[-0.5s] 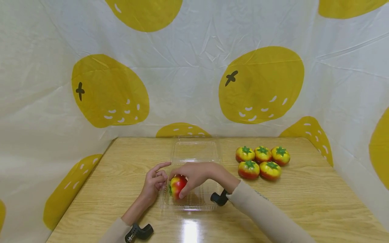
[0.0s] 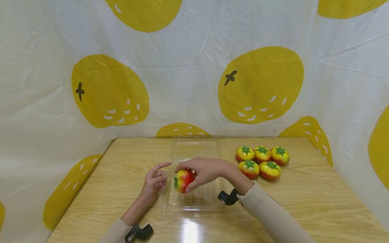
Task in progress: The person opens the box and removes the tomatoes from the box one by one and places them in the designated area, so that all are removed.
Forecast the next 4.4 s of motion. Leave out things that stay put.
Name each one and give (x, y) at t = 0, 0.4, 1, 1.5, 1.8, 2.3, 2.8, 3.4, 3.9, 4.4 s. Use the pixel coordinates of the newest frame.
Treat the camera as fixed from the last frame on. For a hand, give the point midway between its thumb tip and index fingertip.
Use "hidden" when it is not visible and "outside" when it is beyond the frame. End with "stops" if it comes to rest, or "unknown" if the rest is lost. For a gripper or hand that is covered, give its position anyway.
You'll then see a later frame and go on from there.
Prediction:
red and yellow tomato with green stem: (184, 181) (192, 176) (201, 173) (215, 169) (221, 168) (232, 166) (243, 162) (258, 157) (269, 155) (281, 155)
right hand: (184, 184) (192, 178) (201, 175) (216, 171) (223, 170) (234, 167) (246, 163) (262, 157) (273, 156) (286, 155)

